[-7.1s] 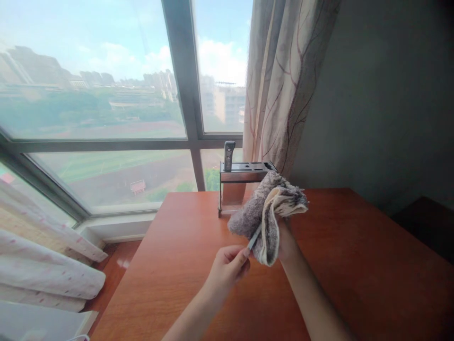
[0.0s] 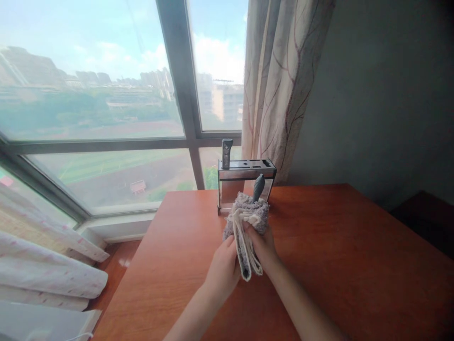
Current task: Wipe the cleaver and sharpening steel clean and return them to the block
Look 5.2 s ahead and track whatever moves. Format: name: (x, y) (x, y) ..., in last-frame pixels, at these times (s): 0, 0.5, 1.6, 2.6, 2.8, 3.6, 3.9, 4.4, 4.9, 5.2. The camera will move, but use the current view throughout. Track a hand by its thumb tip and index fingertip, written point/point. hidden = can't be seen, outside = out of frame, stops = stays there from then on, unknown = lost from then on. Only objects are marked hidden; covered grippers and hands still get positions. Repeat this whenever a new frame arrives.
black-handled sharpening steel: (258, 192) (243, 190) (246, 194) (269, 110) (270, 94) (252, 142) (247, 155) stops
grey fluffy towel: (245, 230) (245, 241) (248, 243) (245, 249) (243, 248) stops
left hand: (246, 253)/(253, 253) (223, 228)/(236, 221) (260, 249)/(253, 226) (257, 252)/(253, 229) (256, 250)/(252, 228) (256, 248)/(252, 233) (256, 247)/(252, 233) (255, 245)/(251, 231) (255, 243)/(250, 229) (251, 238)/(248, 229)
right hand: (244, 221)/(243, 214) (243, 220)/(238, 214) (243, 170)/(241, 170) (284, 60)/(282, 68) (287, 44)/(283, 55) unknown

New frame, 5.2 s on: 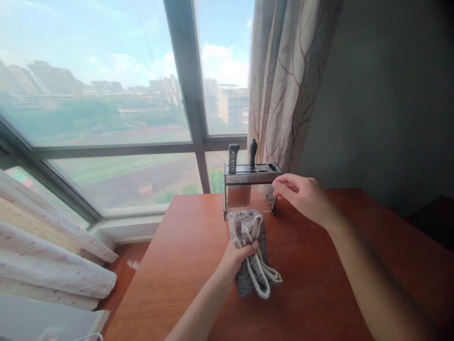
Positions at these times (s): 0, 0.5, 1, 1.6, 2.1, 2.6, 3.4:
grey fluffy towel: (250, 252) (258, 248) (261, 249) (325, 258) stops
left hand: (259, 243)/(255, 234) (250, 240)/(251, 230) (248, 241)/(249, 233) (260, 248)/(256, 241) (261, 249)/(257, 240) (261, 249)/(256, 240) (229, 226)/(224, 219)
right hand: (272, 185)/(270, 187) (268, 242)/(260, 230) (272, 240)/(264, 235) (332, 247)/(324, 240) (344, 243)/(347, 230) (314, 252)/(313, 233) (307, 238)/(306, 223)

